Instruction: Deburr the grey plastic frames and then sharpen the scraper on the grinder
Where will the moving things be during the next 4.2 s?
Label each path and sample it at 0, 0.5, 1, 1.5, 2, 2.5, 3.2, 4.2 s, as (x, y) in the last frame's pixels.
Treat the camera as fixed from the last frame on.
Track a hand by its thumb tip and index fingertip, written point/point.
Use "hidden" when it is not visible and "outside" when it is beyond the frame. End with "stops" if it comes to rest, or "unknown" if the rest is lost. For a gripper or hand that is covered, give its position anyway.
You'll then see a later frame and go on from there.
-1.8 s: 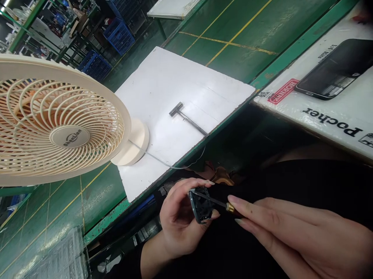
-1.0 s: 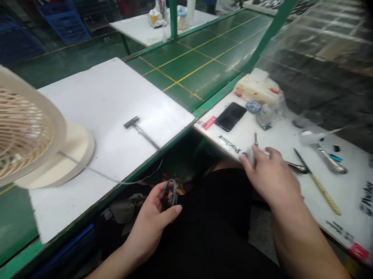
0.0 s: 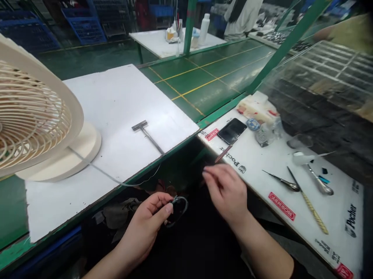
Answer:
scraper with red-brown handle: (222, 155) (222, 155) (272, 157) (261, 159) stops
left hand: (174, 203)/(172, 202) (171, 200)/(173, 201) (173, 199)/(173, 199) (179, 209)/(175, 201) (178, 213)/(173, 204) (175, 214)/(166, 212) (175, 201)/(175, 203) (174, 202)/(177, 200)
right hand: (204, 174)/(200, 169) (246, 168)/(239, 159) (249, 161)/(261, 159) (189, 201)/(185, 199) (183, 209)/(179, 209) (183, 211)/(178, 210) (185, 191)/(184, 199) (187, 195)/(186, 201)

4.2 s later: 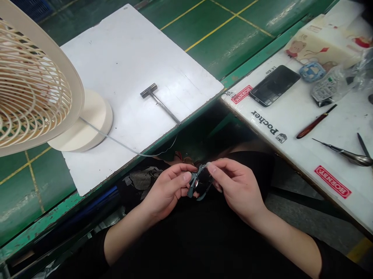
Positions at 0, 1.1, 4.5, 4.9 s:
grey plastic frame: hidden hidden (271, 143) (200, 168)
left hand: (193, 173)/(196, 170) (196, 181)/(197, 171) unknown
right hand: (207, 166)/(206, 171) (215, 160)/(213, 166) (283, 145)/(267, 131) (197, 176)/(192, 169)

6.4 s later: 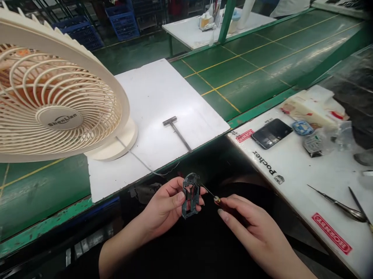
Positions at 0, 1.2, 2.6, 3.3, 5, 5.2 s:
grey plastic frame: (191, 195) (190, 199) (193, 204) (196, 206) (196, 214) (195, 211)
scraper with red-brown handle: (220, 201) (216, 210) (216, 213) (219, 214) (219, 226) (216, 225)
left hand: (189, 194)/(192, 188) (187, 206)/(187, 195) (189, 207)/(196, 187) (193, 209)/(199, 190) (198, 230)/(207, 212) (196, 227)/(205, 209)
right hand: (220, 212)/(212, 205) (218, 217)/(208, 206) (221, 219)/(212, 214) (222, 221)/(212, 213) (231, 243)/(220, 226) (227, 237)/(216, 227)

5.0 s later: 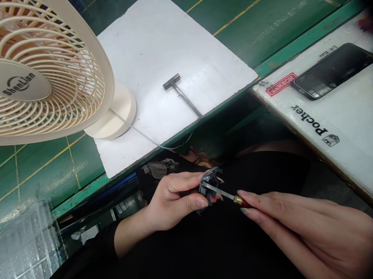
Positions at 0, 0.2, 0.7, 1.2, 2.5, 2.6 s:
grey plastic frame: (210, 188) (209, 185) (209, 189) (203, 178) (194, 170) (193, 170)
scraper with red-brown handle: (241, 201) (238, 201) (238, 198) (233, 197) (226, 182) (225, 183)
left hand: (212, 205)/(225, 186) (211, 202)/(221, 182) (208, 201)/(223, 185) (205, 195)/(216, 182) (206, 192)/(188, 151) (204, 191)/(187, 151)
right hand: (256, 217)/(243, 200) (250, 211)/(236, 201) (249, 206)/(235, 199) (241, 206)/(228, 197) (250, 198)/(225, 180) (248, 200)/(223, 181)

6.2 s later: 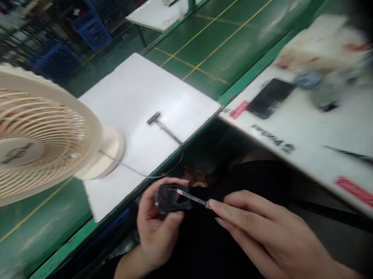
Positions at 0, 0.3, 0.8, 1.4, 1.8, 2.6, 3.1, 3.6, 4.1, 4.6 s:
grey plastic frame: (172, 199) (185, 190) (202, 195) (203, 204) (198, 205) (203, 203) (202, 203) (205, 205) stops
scraper with red-brown handle: (210, 205) (347, 149) (278, 128) stops
left hand: (177, 211)/(165, 182) (189, 186)/(185, 176) (204, 198)/(200, 176) (206, 216)/(200, 185) (202, 204)/(201, 183) (207, 211)/(202, 184) (204, 204)/(203, 183) (209, 214)/(202, 187) (204, 202)/(204, 184) (210, 208)/(207, 187)
right hand: (227, 216)/(203, 203) (323, 157)/(319, 145) (237, 178)/(231, 170) (207, 190)/(219, 208) (206, 201)/(204, 194) (209, 200)/(218, 210) (207, 202)/(211, 196) (212, 192)/(222, 208) (207, 202)/(213, 209) (206, 204)/(214, 211)

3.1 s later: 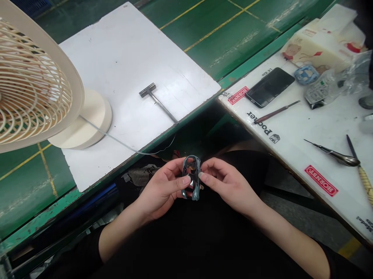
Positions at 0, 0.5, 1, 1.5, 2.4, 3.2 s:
left hand: (194, 178)/(194, 161) (197, 187)/(193, 164) (193, 177)/(195, 162) (198, 182)/(197, 165) (197, 179)/(197, 164) (193, 179)/(187, 159)
right hand: (197, 177)/(200, 173) (203, 168)/(209, 184) (196, 177)/(200, 185) (195, 179)/(200, 187) (198, 179)/(196, 173) (201, 176)/(200, 180)

